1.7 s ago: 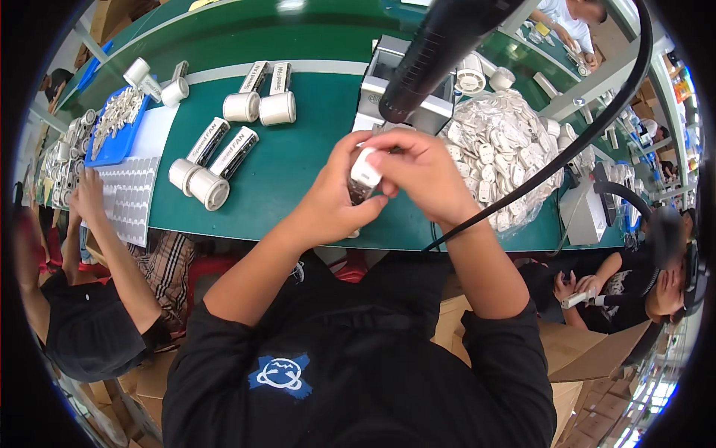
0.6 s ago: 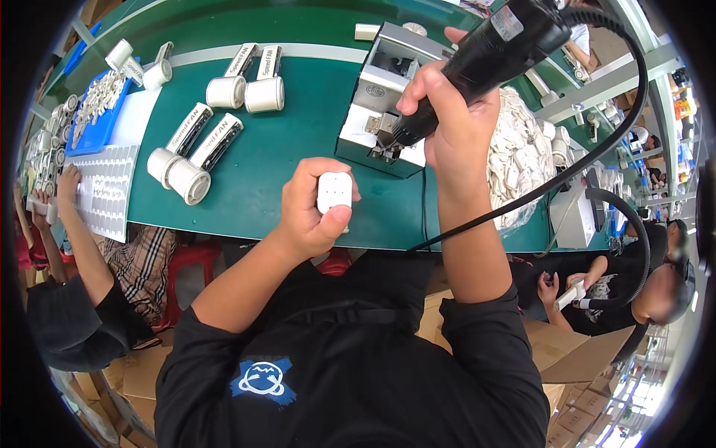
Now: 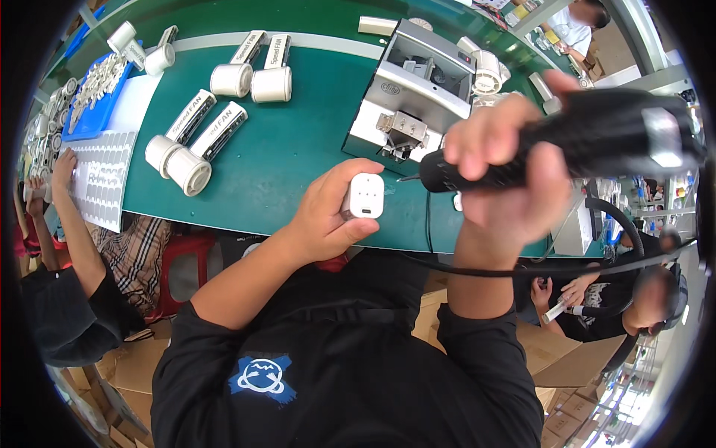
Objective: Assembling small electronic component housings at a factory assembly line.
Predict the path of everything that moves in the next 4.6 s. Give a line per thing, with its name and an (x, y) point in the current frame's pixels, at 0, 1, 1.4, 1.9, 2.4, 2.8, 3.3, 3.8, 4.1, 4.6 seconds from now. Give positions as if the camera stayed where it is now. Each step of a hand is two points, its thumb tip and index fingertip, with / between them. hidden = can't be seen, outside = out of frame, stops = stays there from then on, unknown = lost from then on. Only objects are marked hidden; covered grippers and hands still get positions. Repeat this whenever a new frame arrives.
black electric screwdriver: (565, 140) (489, 81) (565, 138) (560, 127) (583, 196) (592, 143) (554, 95) (422, 25) stops
white handheld fan: (361, 199) (350, 199) (368, 204) (375, 204) (155, 42) (172, 105) stops
white handheld fan: (386, 26) (386, 26) (386, 26) (386, 26) (386, 26) (386, 26) outside (282, 113) (366, 179) (341, 173)
white plastic end cap: (366, 195) (347, 195) (374, 201) (382, 201) (219, 16) hidden hidden hidden hidden hidden
white plastic end cap: hidden hidden hidden hidden hidden hidden hidden (469, 192) (396, 138) (349, 142)
left hand: (380, 229)/(375, 169) (363, 233)/(355, 169) (386, 239)/(374, 176) (396, 238)/(384, 176) (251, 54)/(226, 26) (209, 71)/(189, 77) (320, 30)/(319, 14) (245, 79)/(236, 41) (375, 182)/(358, 121) (354, 152)/(356, 119)
right hand: (554, 154)/(542, 59) (444, 87)/(465, 51) (546, 148)/(537, 61) (555, 152)/(543, 43) (603, 208)/(601, 109) (567, 177)/(550, 96) (536, 168)/(568, 126) (464, 197)/(470, 189) (413, 133)/(404, 116) (444, 112)/(487, 112)

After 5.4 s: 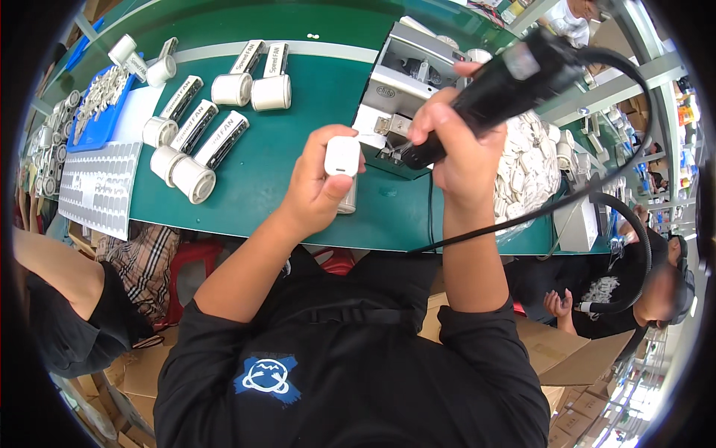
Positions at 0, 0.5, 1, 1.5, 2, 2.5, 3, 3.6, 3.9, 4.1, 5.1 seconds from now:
black electric screwdriver: (494, 95) (471, 82) (540, 93) (541, 93) (506, 93) (491, 99) (528, 88) (550, 119) (523, 108) (543, 132) (546, 149)
white handheld fan: (171, 112) (171, 112) (171, 112) (171, 112) (171, 112) (171, 112) (171, 112) (171, 112) (171, 112) (171, 112) (181, 88)
white handheld fan: (343, 170) (352, 168) (374, 168) (335, 166) (334, 169) (334, 172) (352, 174) (157, 43) (169, 59) (179, 61) (166, 75)
white plastic end cap: (342, 156) (356, 163) (382, 168) (321, 158) (333, 165) (345, 173) (367, 176) (184, 20) hidden hidden hidden
left hand: (353, 182)/(352, 132) (371, 188)/(363, 139) (399, 194)/(387, 145) (330, 181)/(340, 134) unknown
right hand: (434, 103)/(453, 64) (423, 100)/(437, 62) (511, 93)/(508, 18) (472, 85)/(490, 37) (438, 95)/(459, 60) (443, 102)/(458, 64) (483, 82)/outside (565, 118)/(553, 51) (493, 117)/(497, 51) (520, 136)/(529, 78) (520, 154)/(531, 91)

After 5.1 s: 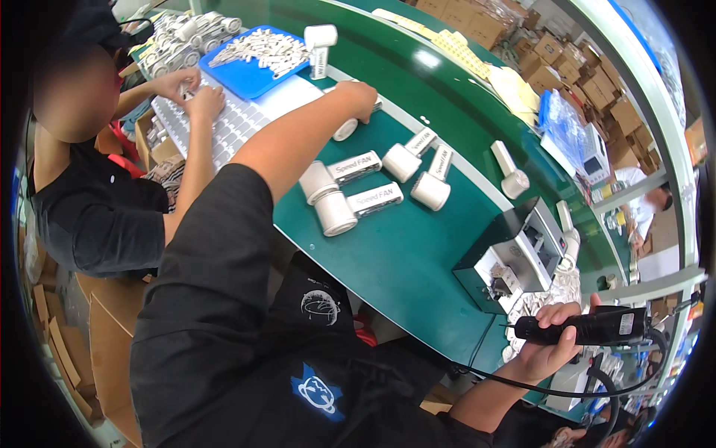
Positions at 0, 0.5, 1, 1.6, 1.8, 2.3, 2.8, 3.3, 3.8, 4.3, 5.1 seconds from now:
black electric screwdriver: (584, 327) (580, 328) (577, 333) (573, 340) (573, 343) (569, 334) (589, 249) (589, 249) (589, 249) (589, 251) (568, 269)
white handheld fan: (509, 170) (509, 170) (509, 170) (509, 170) (509, 170) (491, 157) (511, 146) (517, 307) (467, 316) (474, 308) (476, 300)
white handheld fan: (408, 155) (409, 153) (380, 131) stops
white handheld fan: (434, 180) (434, 180) (434, 180) (428, 163) (414, 157) stops
white plastic end cap: hidden hidden hidden hidden hidden hidden hidden (529, 319) (467, 314) (466, 304) (465, 295)
left hand: (365, 122)/(364, 109) (422, 151)/(416, 131) (383, 133)/(379, 122) (435, 167)/(435, 152) (417, 159)/(420, 142) (477, 139)/(492, 133) (502, 145)/(510, 120) (479, 277)/(492, 240) (470, 330)/(486, 298) (469, 323)/(476, 289) (467, 319)/(475, 279)

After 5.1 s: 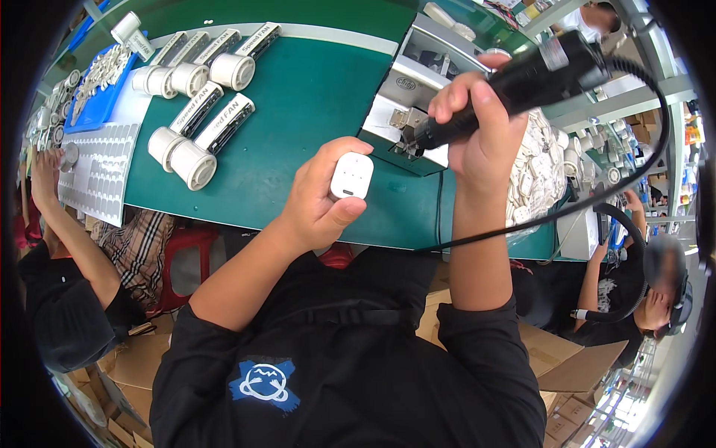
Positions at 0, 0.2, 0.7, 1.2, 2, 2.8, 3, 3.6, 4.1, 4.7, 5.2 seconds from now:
black electric screwdriver: (515, 90) (517, 120) (572, 173) (565, 107) (565, 148) (596, 200) (587, 149) (570, 169) outside stops
white handheld fan: (349, 179) (364, 186) (395, 197) (360, 185) (387, 194) (337, 109) (302, 51) (279, 59) stops
white handheld fan: (447, 21) (447, 21) (447, 21) (447, 21) (447, 21) (447, 21) (447, 21) (422, 19) outside (322, 188) (347, 217)
white plastic end cap: (352, 176) (367, 183) (401, 195) (363, 182) (392, 192) (343, 104) (333, 12) hidden hidden hidden hidden
white plastic end cap: hidden hidden hidden hidden hidden hidden hidden hidden (492, 206) (478, 170) (402, 172)
left hand: (367, 208)/(364, 147) (386, 214)/(378, 156) (417, 223)/(408, 170) (389, 217)/(379, 159) (412, 226)/(394, 169) (382, 155)/(352, 102) (333, 35)/(313, 18) (395, 10)/(404, 4) outside (370, 126)/(373, 97) (416, 218)/(417, 185)
right hand: (473, 87)/(476, 57) (495, 127)/(487, 82) (622, 219)/(595, 84) (566, 122)/(550, 56) (638, 198)/(596, 54) (642, 243)/(640, 110) (614, 183)/(594, 89) (537, 191)/(559, 138) (489, 203)/(494, 192) (481, 175)/(484, 158) (418, 210)/(415, 180)

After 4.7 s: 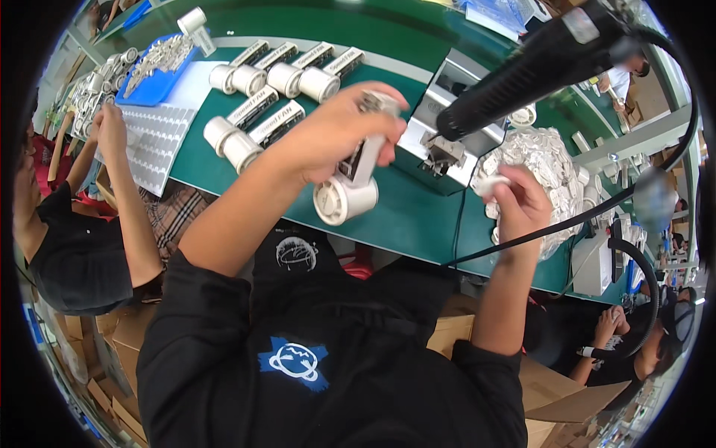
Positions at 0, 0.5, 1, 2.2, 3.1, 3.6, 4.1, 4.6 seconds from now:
black electric screwdriver: (531, 69) (531, 69) (547, 63) (561, 135) (524, 116) (557, 117) (537, 107) (547, 138)
white handheld fan: (358, 162) (372, 208) (384, 179) (411, 186) (404, 181) (402, 183) (412, 183) (422, 189)
white plastic end cap: (492, 185) (424, 175) (384, 179) (414, 187) (403, 185) (407, 186) (421, 181) (435, 183)
left hand: (401, 131)/(406, 111) (431, 210)/(437, 190) (397, 205)/(402, 164) (421, 211)/(420, 166) (408, 206)/(412, 166) (411, 209)/(414, 167) (426, 209)/(424, 165) (434, 218)/(432, 166)
right hand: (494, 189)/(498, 174) (435, 210)/(434, 181) (530, 60)/(561, 49) (572, 148)/(558, 74) (471, 112)/(489, 89) (558, 108)/(543, 47) (553, 105)/(541, 48) (585, 137)/(569, 79)

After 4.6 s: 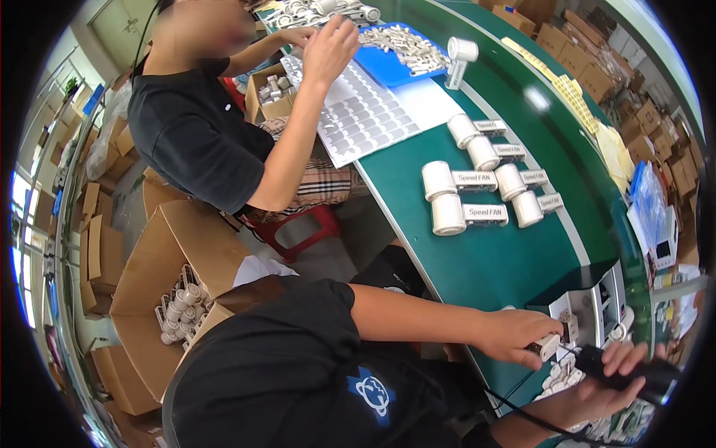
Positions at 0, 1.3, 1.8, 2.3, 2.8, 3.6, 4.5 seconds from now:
black electric screwdriver: (626, 372) (616, 392) (620, 363) (595, 305) (608, 334) (621, 379) (608, 426)
white handheld fan: (539, 345) (481, 219) (218, 307) (193, 271) hidden hidden hidden
white handheld fan: (456, 180) (456, 180) (456, 180) (456, 180) (456, 180) (456, 180) (535, 233)
white handheld fan: (467, 214) (477, 249) (206, 271) (186, 278) hidden hidden hidden
white plastic end cap: (549, 347) hidden (245, 277) hidden hidden hidden hidden
left hand: (533, 369)/(555, 333) (489, 256)/(490, 228) (218, 343)/(226, 292) (197, 258)/(193, 265) (218, 247)/(214, 249) (426, 196)/(429, 172) (545, 239)/(543, 218)
right hand: (640, 384)/(659, 344) (618, 398)/(642, 355) (644, 361)/(640, 352) (650, 290)/(639, 298) (652, 358)/(655, 345) (622, 376)/(645, 348) (600, 430)/(634, 391)

